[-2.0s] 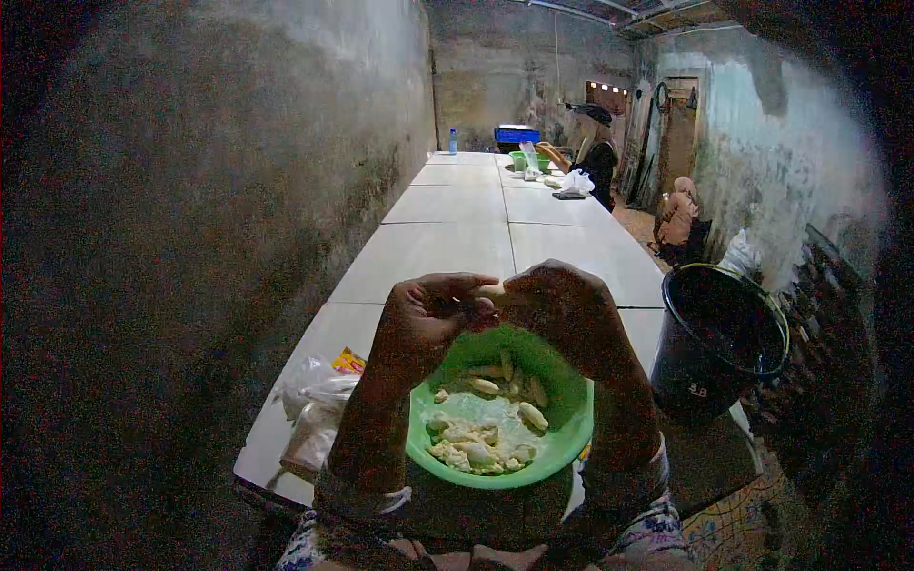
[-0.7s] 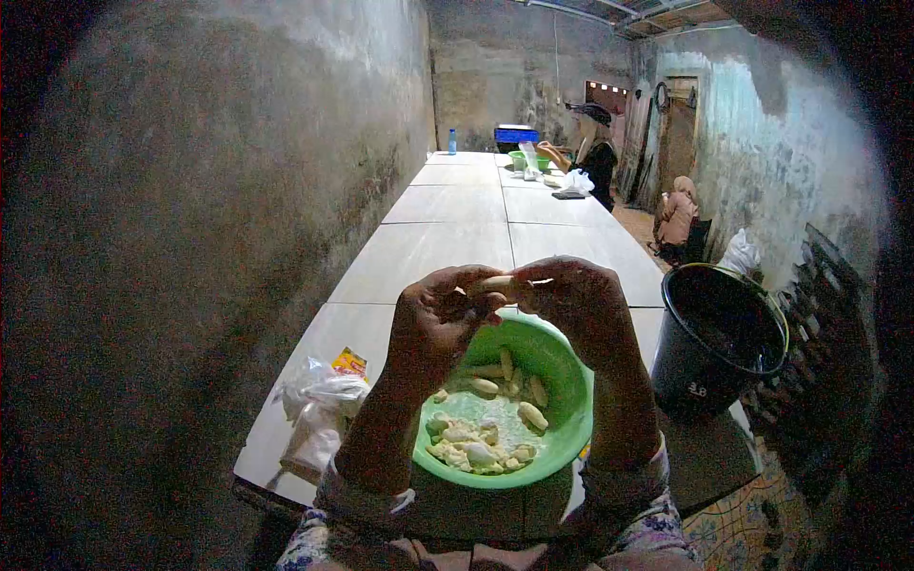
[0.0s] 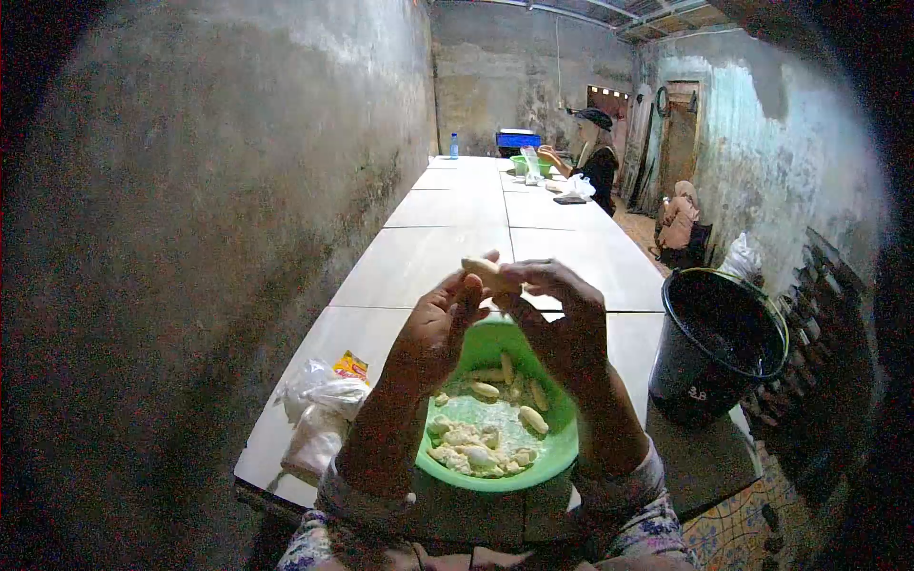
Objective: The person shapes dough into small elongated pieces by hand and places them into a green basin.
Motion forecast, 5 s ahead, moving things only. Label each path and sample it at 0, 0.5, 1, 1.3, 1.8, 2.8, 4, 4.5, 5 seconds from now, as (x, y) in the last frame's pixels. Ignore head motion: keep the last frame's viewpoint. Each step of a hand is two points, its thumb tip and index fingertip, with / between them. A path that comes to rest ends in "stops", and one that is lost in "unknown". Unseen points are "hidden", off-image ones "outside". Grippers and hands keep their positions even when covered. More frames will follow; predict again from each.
elongated dough piece: (488, 273) (478, 342) (511, 300) (495, 306) (517, 308) (503, 305) hidden (501, 310) (500, 306)
left hand: (481, 281)/(491, 267) (470, 273)/(481, 272) (508, 318)/(505, 285) (503, 314)/(503, 299) (502, 312)/(506, 318) (506, 306)/(517, 308) (486, 280)/(530, 284) (480, 277)/(517, 281) (505, 306)/(512, 299)
right hand: (506, 294)/(506, 268) (499, 333)/(496, 303) (525, 302)/(523, 285) (523, 315)/(518, 294) (529, 321)/(521, 289) (518, 315)/(506, 275) (510, 322)/(504, 295) (527, 304)/(501, 273) (531, 303)/(522, 286)

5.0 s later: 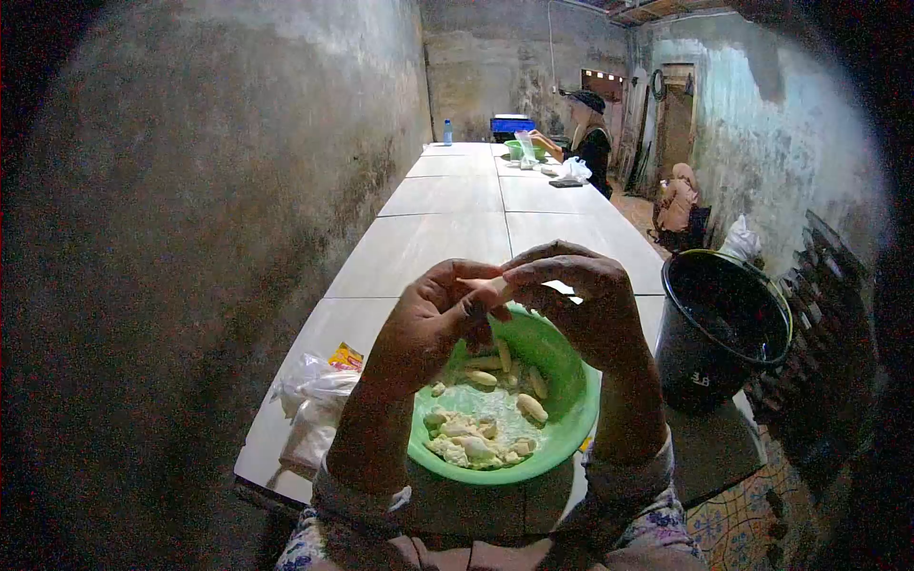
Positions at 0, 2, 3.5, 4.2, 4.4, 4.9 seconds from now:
elongated dough piece: (490, 291) hidden (506, 321) (500, 309) (497, 309) (518, 323)
left hand: (495, 292)/(504, 283) (431, 343)/(486, 255) (472, 276)/(507, 265) (454, 288)/(516, 273) (468, 284)/(523, 271) (468, 277)/(526, 259)
right hand: (523, 287)/(513, 270) (505, 330)/(496, 220) (538, 351)/(545, 218) (522, 326)/(508, 271) (515, 333)/(503, 269) (545, 266)/(543, 211)

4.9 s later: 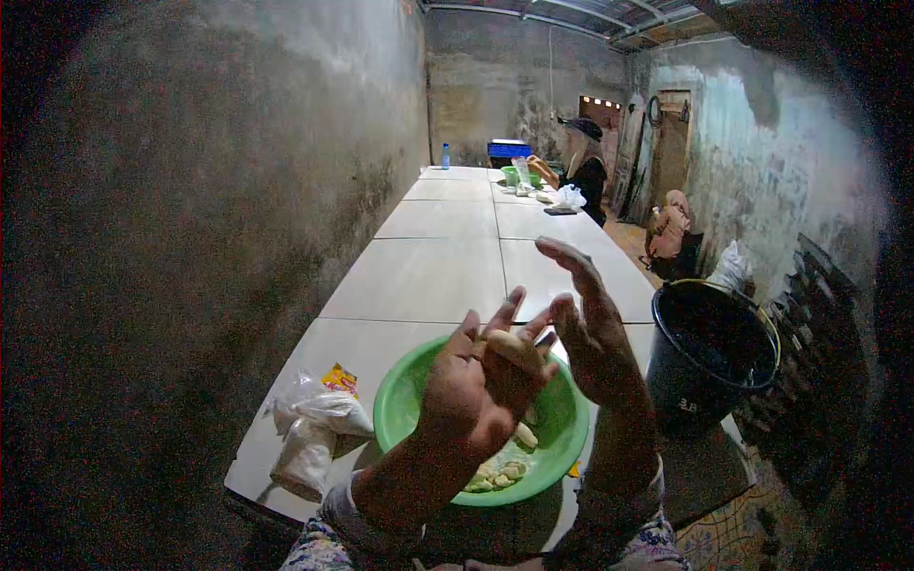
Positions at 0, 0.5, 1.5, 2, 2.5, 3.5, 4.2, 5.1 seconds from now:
elongated dough piece: (514, 350) (482, 359) (437, 371) (462, 477) stops
green plastic basin: (481, 420) (481, 420) (481, 420) (481, 418) (502, 495) (497, 489) stops
left hand: (470, 305)/(526, 289) (476, 336)/(560, 320) (448, 343)/(449, 337) (489, 524)/(492, 493) outside (163, 373)/(266, 318) (477, 474)/(502, 385) (489, 394)/(507, 384)
right hand: (545, 297)/(544, 244) (495, 343)/(516, 251) (658, 247)/(646, 219) (603, 306)/(612, 260) (556, 414)/(551, 372) (484, 520)/(462, 512) (521, 456)/(510, 433) (517, 414)/(504, 379)

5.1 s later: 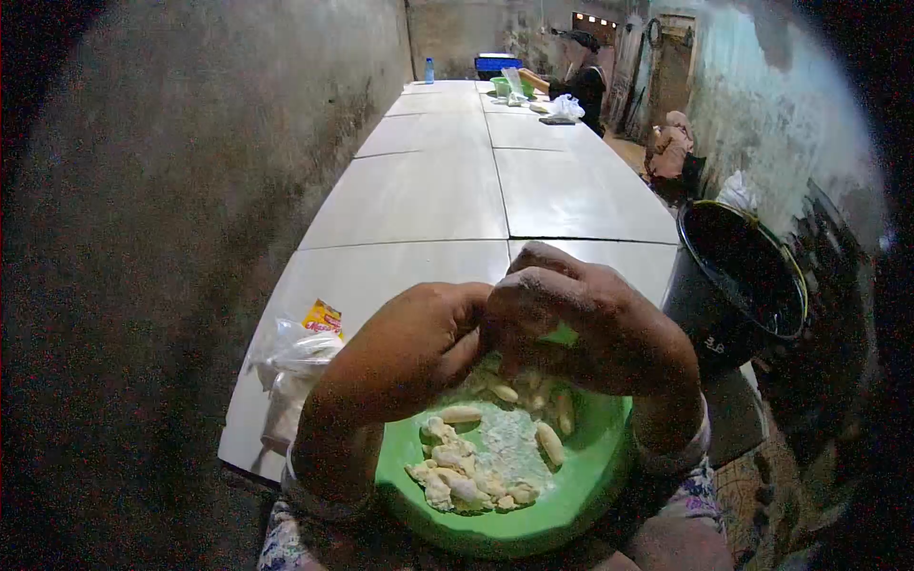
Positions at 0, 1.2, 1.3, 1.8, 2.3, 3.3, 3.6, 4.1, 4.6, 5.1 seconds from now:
soft dough lump: hidden (577, 345) (575, 347) (505, 316) (515, 317) (512, 458) (618, 412) (615, 386) (606, 383) (534, 488)
small dough scrap: hidden hidden hidden (536, 446) (536, 446) (536, 446) (536, 446) (519, 446) (497, 447) (471, 446)
left hand: (485, 329)/(508, 315) (557, 281)/(552, 268) (554, 340)/(545, 285) (518, 334)/(528, 288) (519, 339)/(515, 314) (475, 492)/(468, 473) (491, 498)/(479, 478) (520, 436)/(505, 433) (529, 477)/(518, 480) (472, 463)/(476, 430)
right hand: (523, 355)/(504, 310) (590, 350)/(590, 310) (581, 355)/(580, 317) (540, 341)/(510, 300) (556, 315)/(544, 294) (565, 454)/(580, 429) (649, 432)/(666, 406) (642, 402)/(646, 380) (628, 393)/(631, 377) (601, 506)/(586, 497)

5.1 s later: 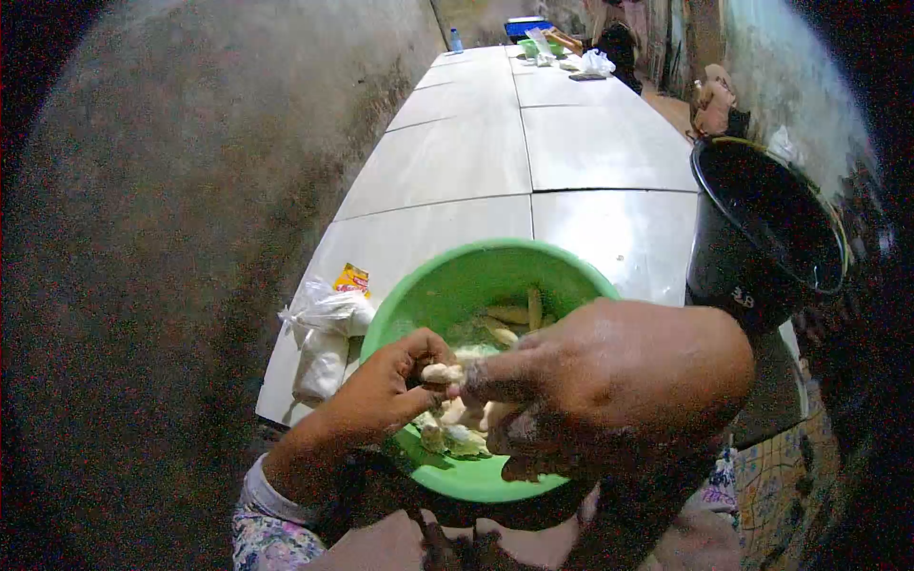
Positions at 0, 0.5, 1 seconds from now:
soft dough lump: (468, 410) (447, 351) (461, 362)
left hand: (448, 394)/(452, 360) (424, 299)/(474, 299) (436, 344)/(426, 303)
right hand: (551, 448)/(531, 432) (477, 390)/(474, 330) (492, 348)/(486, 339)

